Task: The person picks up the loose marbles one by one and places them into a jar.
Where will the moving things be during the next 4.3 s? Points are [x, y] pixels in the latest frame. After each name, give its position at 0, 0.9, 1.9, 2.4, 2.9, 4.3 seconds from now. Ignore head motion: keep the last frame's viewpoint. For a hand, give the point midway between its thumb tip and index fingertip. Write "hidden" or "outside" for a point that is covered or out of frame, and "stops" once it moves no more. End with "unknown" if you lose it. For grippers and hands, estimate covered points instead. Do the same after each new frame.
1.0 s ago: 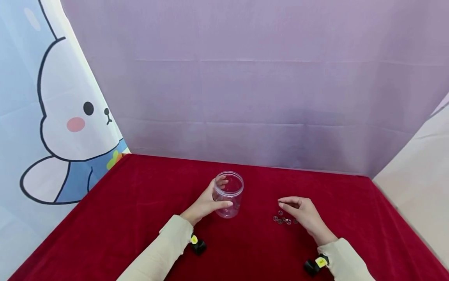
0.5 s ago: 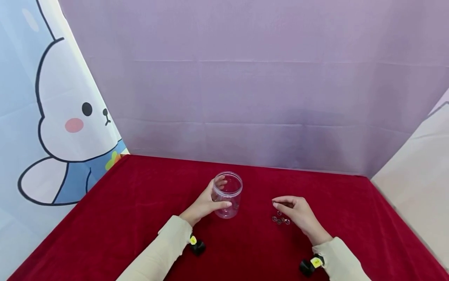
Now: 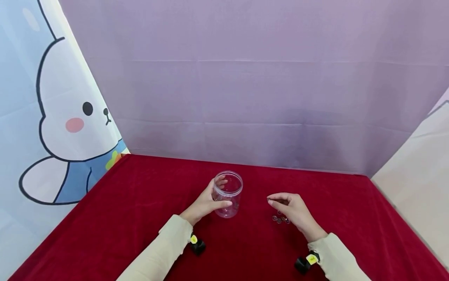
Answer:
clear glass marble: [269, 200] [262, 197] [256, 194] [253, 190] [251, 187] [244, 180]
right hand: [268, 201] [261, 199] [254, 195] [252, 192] [249, 187] [243, 180]

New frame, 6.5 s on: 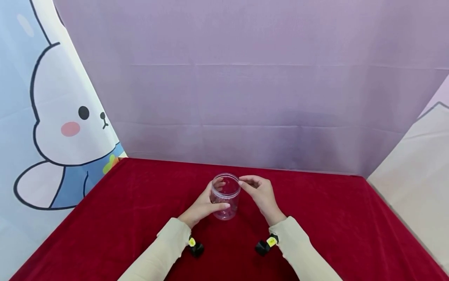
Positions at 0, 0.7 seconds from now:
right hand: [238, 180] [247, 185]

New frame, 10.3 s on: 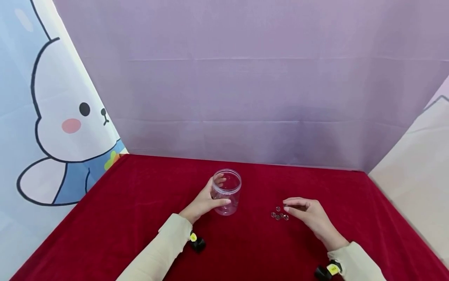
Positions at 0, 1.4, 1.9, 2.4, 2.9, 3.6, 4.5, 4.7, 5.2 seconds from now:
clear glass marble: [285, 205] [270, 199] [266, 199] [261, 197] [257, 195] [252, 188] [248, 179] [247, 177] [243, 175]
right hand: [283, 206] [268, 201] [264, 200] [259, 198] [255, 195] [250, 189] [246, 179] [245, 177] [240, 175]

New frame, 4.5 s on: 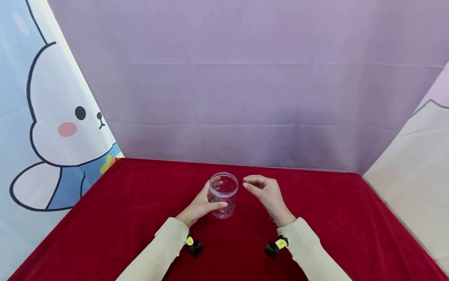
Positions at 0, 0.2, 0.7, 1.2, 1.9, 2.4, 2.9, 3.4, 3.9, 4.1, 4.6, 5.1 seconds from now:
clear glass marble: [244, 182] [243, 180] [239, 178] [236, 178] [233, 176] [233, 175] hidden hidden hidden hidden hidden hidden
right hand: [243, 182] [242, 180] [237, 178] [234, 178] [231, 176] [231, 176] [231, 176] [232, 176] [234, 177] [237, 177] [241, 179] [244, 185]

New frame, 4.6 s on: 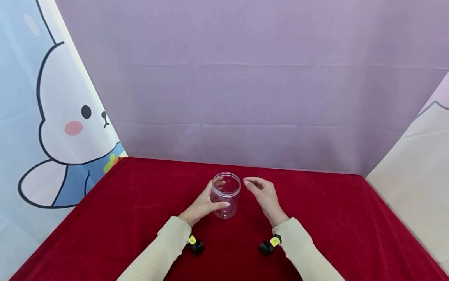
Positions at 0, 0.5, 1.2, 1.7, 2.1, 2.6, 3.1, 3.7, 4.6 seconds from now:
right hand: [243, 180] [247, 186] [255, 191] [261, 195] [267, 197] [275, 199] [281, 204] [283, 211] [284, 218]

